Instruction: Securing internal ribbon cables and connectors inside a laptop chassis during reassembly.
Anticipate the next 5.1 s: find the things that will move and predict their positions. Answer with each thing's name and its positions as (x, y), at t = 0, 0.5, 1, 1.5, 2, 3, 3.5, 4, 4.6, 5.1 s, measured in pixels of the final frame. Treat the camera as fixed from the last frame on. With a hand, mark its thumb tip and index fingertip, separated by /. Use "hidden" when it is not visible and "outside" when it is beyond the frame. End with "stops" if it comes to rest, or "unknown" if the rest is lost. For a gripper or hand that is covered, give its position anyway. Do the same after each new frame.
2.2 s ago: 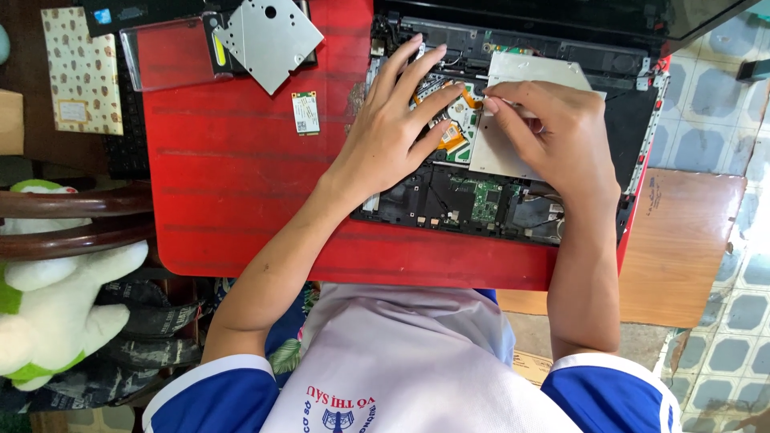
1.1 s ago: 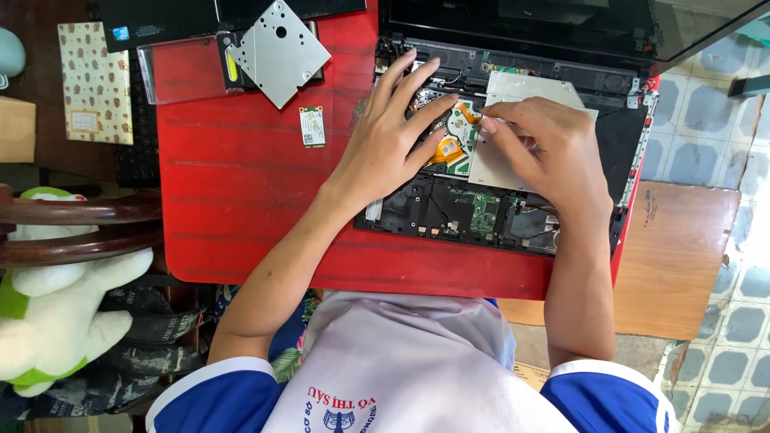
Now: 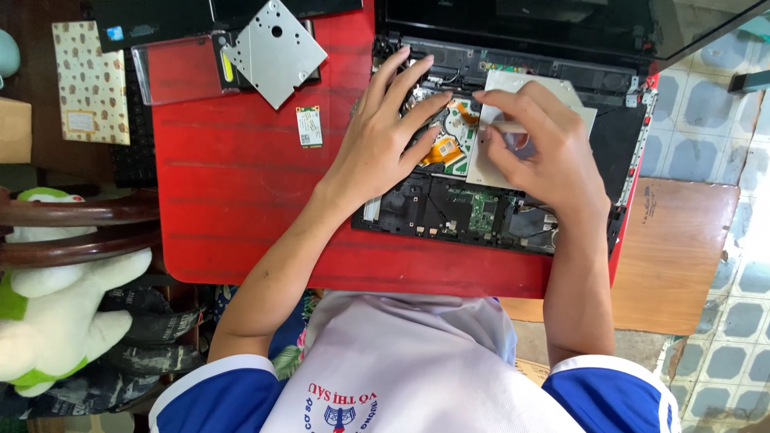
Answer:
right hand: (491, 124)/(482, 96) (497, 124)/(480, 97) (489, 120)/(483, 103) (486, 126)/(479, 98) (493, 119)/(483, 98) (490, 132)/(476, 117) (479, 128)/(477, 123) (485, 130)/(472, 115) stops

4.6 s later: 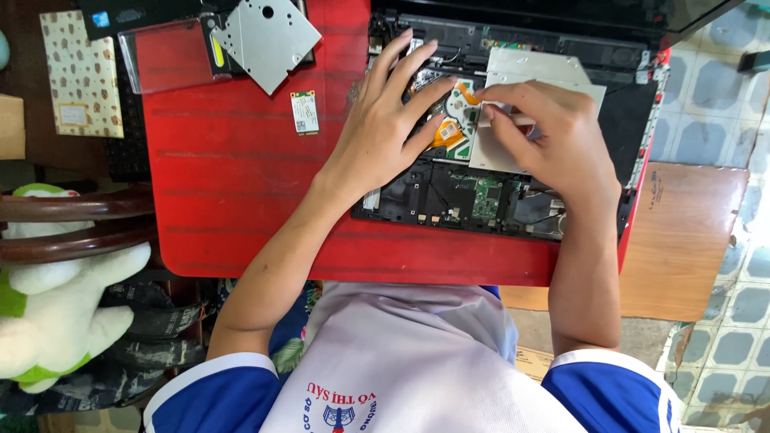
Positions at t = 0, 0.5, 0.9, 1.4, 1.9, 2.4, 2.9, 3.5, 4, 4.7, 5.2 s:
thin white stick tool: (517, 119) (511, 117) (510, 118) (510, 135) (502, 141) (482, 149) (491, 150) stops
right hand: (493, 106)/(481, 98) (489, 108)/(482, 96) (495, 115)/(478, 90) (500, 129)/(468, 123) (481, 132)/(468, 126) (462, 146)/(465, 135) (474, 144)/(454, 128) (477, 143)/(457, 130) (481, 143)/(457, 127) (477, 144)/(454, 129) (469, 144)/(460, 136)

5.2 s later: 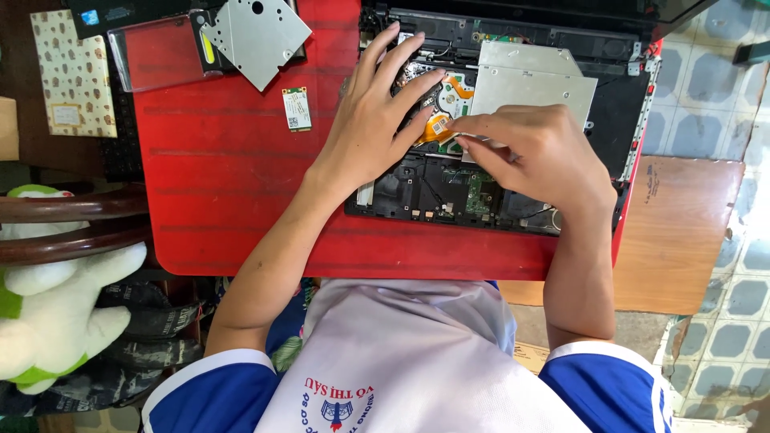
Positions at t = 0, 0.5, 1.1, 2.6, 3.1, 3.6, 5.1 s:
thin white stick tool: (486, 142) (491, 147) (473, 144) (469, 145) (466, 146) (523, 112) (484, 131)
left hand: (431, 101)/(441, 72) (432, 104)/(445, 75) (433, 104)/(444, 73) (431, 104)/(445, 73) (431, 103)/(445, 72) (431, 104)/(444, 64) (444, 128)/(453, 73)
right hand: (462, 137)/(453, 130) (474, 138)/(452, 126) (459, 138)/(437, 122) (459, 142)/(431, 123) (455, 144)/(432, 122) (505, 100)/(498, 83) (458, 128)/(454, 110)

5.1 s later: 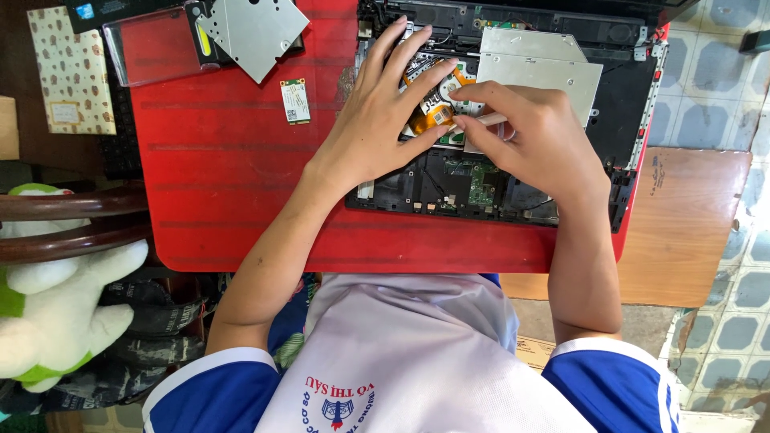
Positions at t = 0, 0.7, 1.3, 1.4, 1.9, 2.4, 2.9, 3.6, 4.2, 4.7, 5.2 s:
thin white stick tool: (488, 120) (504, 109) (503, 111) (502, 111) (505, 109) (495, 110) (492, 115) (495, 106) (485, 108) stops
left hand: (447, 119)/(455, 61) (450, 116)/(452, 63) (444, 119)/(453, 60) (444, 119)/(453, 60) (447, 117)/(452, 62) (443, 112)/(451, 59) (447, 110)/(451, 60) (447, 107)/(451, 59) (439, 105)/(449, 60) stops
right hand: (462, 118)/(456, 99) (476, 107)/(473, 88) (477, 108)/(474, 86) (476, 109)/(471, 86) (479, 102)/(473, 82) (474, 105)/(467, 83) (476, 111)/(462, 94) (472, 96)/(468, 82) (467, 100)/(460, 86) (469, 105)/(455, 80) (471, 105)/(456, 78)

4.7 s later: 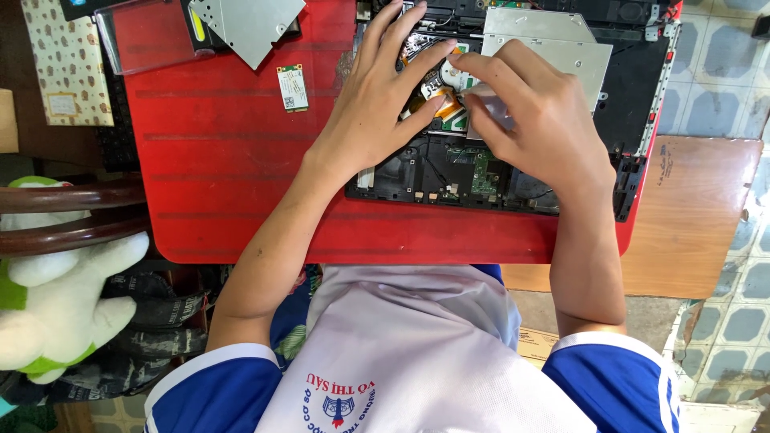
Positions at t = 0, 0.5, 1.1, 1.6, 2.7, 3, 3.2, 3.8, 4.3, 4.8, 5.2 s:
thin white stick tool: (482, 90) (486, 93) (490, 97) (482, 94) (487, 95) (484, 94) (479, 94) (484, 96) (485, 98) (499, 87) (491, 89)
right hand: (472, 89)/(458, 63) (474, 90)/(459, 60) (467, 86)/(463, 69) (476, 93)/(455, 64) (465, 91)/(460, 65) (470, 92)/(459, 69) (475, 93)/(456, 66) (475, 91)/(457, 68) (467, 93)/(461, 74) (485, 81)/(472, 51) (471, 86)/(464, 54)

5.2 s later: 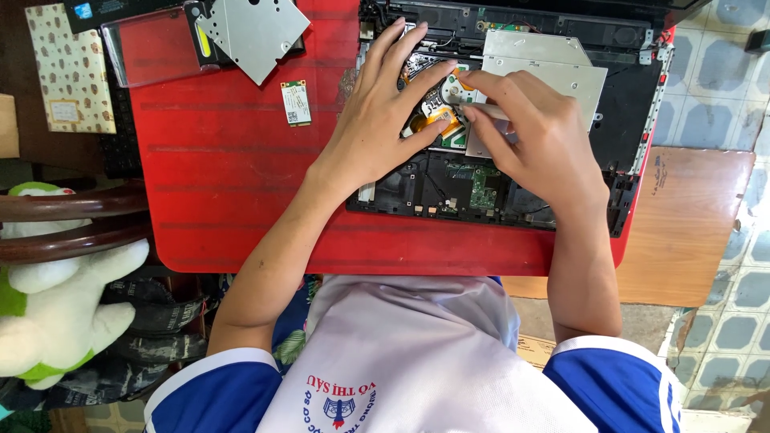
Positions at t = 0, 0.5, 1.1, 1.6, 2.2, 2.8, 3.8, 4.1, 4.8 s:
thin white stick tool: (490, 111) (480, 107) (471, 109) (470, 108) (462, 98) (464, 106) (462, 109) (461, 108) (475, 107)
right hand: (470, 108)/(464, 77) (461, 105)/(458, 79) (460, 107)/(452, 80) (460, 106)/(452, 80) (454, 93)/(452, 76) (458, 105)/(448, 72) (451, 98)/(450, 89) (454, 106)/(447, 83) (460, 101)/(451, 77)

